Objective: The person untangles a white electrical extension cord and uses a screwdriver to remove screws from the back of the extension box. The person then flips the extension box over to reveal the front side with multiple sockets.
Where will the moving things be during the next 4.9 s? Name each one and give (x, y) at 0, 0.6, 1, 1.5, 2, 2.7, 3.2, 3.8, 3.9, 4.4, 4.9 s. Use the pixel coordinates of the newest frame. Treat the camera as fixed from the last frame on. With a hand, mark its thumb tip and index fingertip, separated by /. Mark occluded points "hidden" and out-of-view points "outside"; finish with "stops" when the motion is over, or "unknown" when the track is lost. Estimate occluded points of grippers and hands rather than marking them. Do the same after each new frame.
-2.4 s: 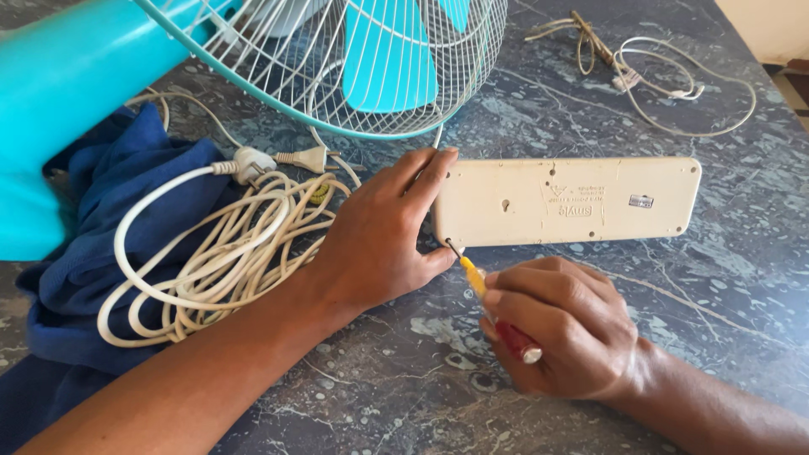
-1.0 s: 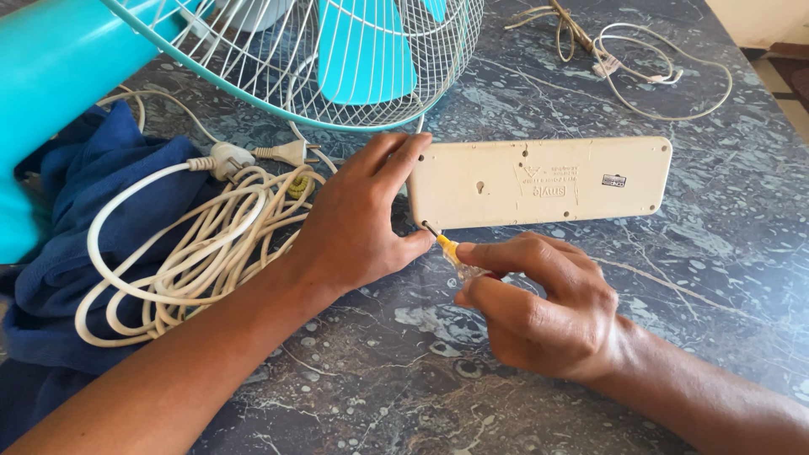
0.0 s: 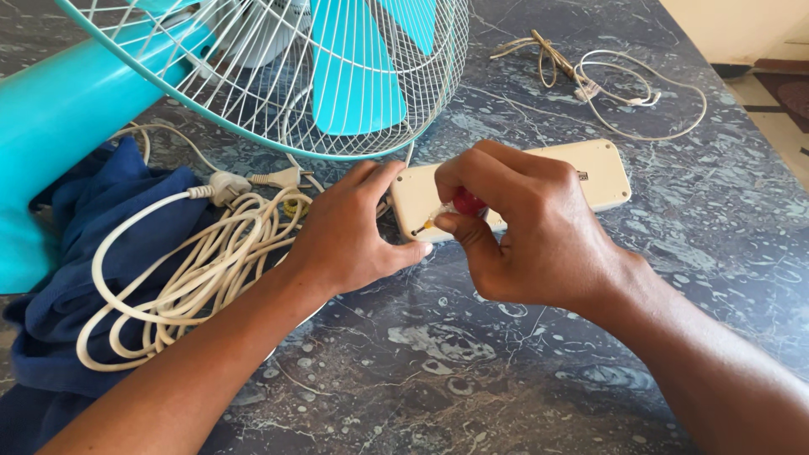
red and yellow tester screwdriver: (453, 211) (442, 211) (438, 217) (460, 214) (453, 228) (450, 235) (461, 240) (471, 237) (468, 239) (458, 239) (462, 236)
white extension box: (511, 191) (514, 198) (516, 204) stops
left hand: (423, 248)/(399, 161) (422, 256)/(397, 168) (421, 260)/(397, 172) (423, 267)/(399, 175) (425, 266)/(403, 178) stops
right hand: (448, 211)/(453, 198) (425, 204)/(466, 199) (419, 210)/(462, 210) (490, 210)/(464, 203) (460, 230)/(480, 219) (464, 239)/(484, 233) (486, 243)/(516, 234) (486, 250)/(515, 228) (496, 242)/(525, 234) (450, 259)/(455, 188) (473, 281)/(449, 263)

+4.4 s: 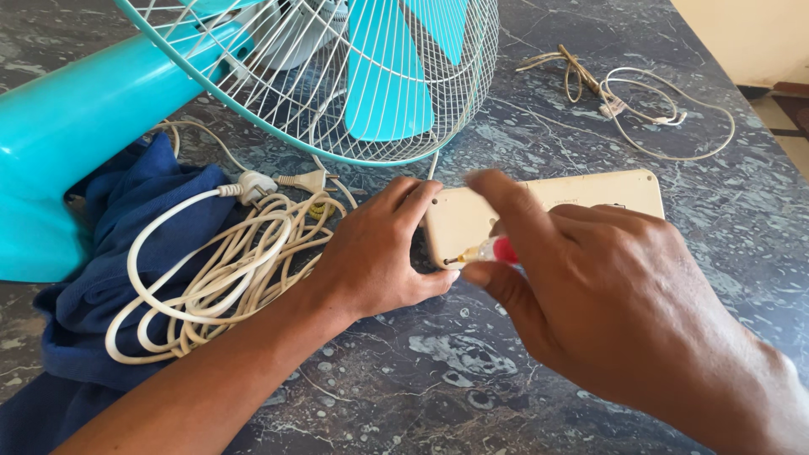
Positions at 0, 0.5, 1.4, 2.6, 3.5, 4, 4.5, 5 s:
red and yellow tester screwdriver: (488, 252) (492, 249) (487, 261) (486, 233) (482, 244) (476, 236) (485, 234) (485, 240)
right hand: (479, 271)/(486, 201) (501, 294)/(478, 275) (483, 287)/(492, 259) (510, 267)/(501, 237) (501, 256)/(492, 219) (493, 288)/(478, 253) (517, 247)/(504, 230) (512, 241)/(501, 206)

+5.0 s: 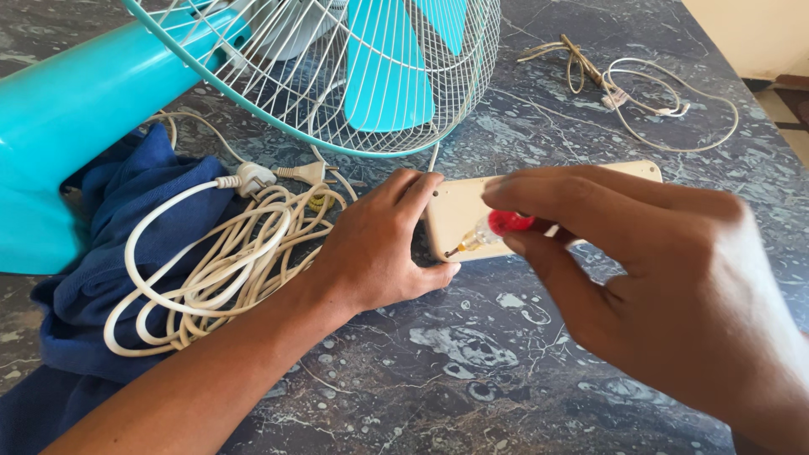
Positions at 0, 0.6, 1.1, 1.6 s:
right hand: (514, 232)/(502, 196) (532, 240)/(515, 214) (509, 228)/(508, 195) (516, 223)/(511, 203)

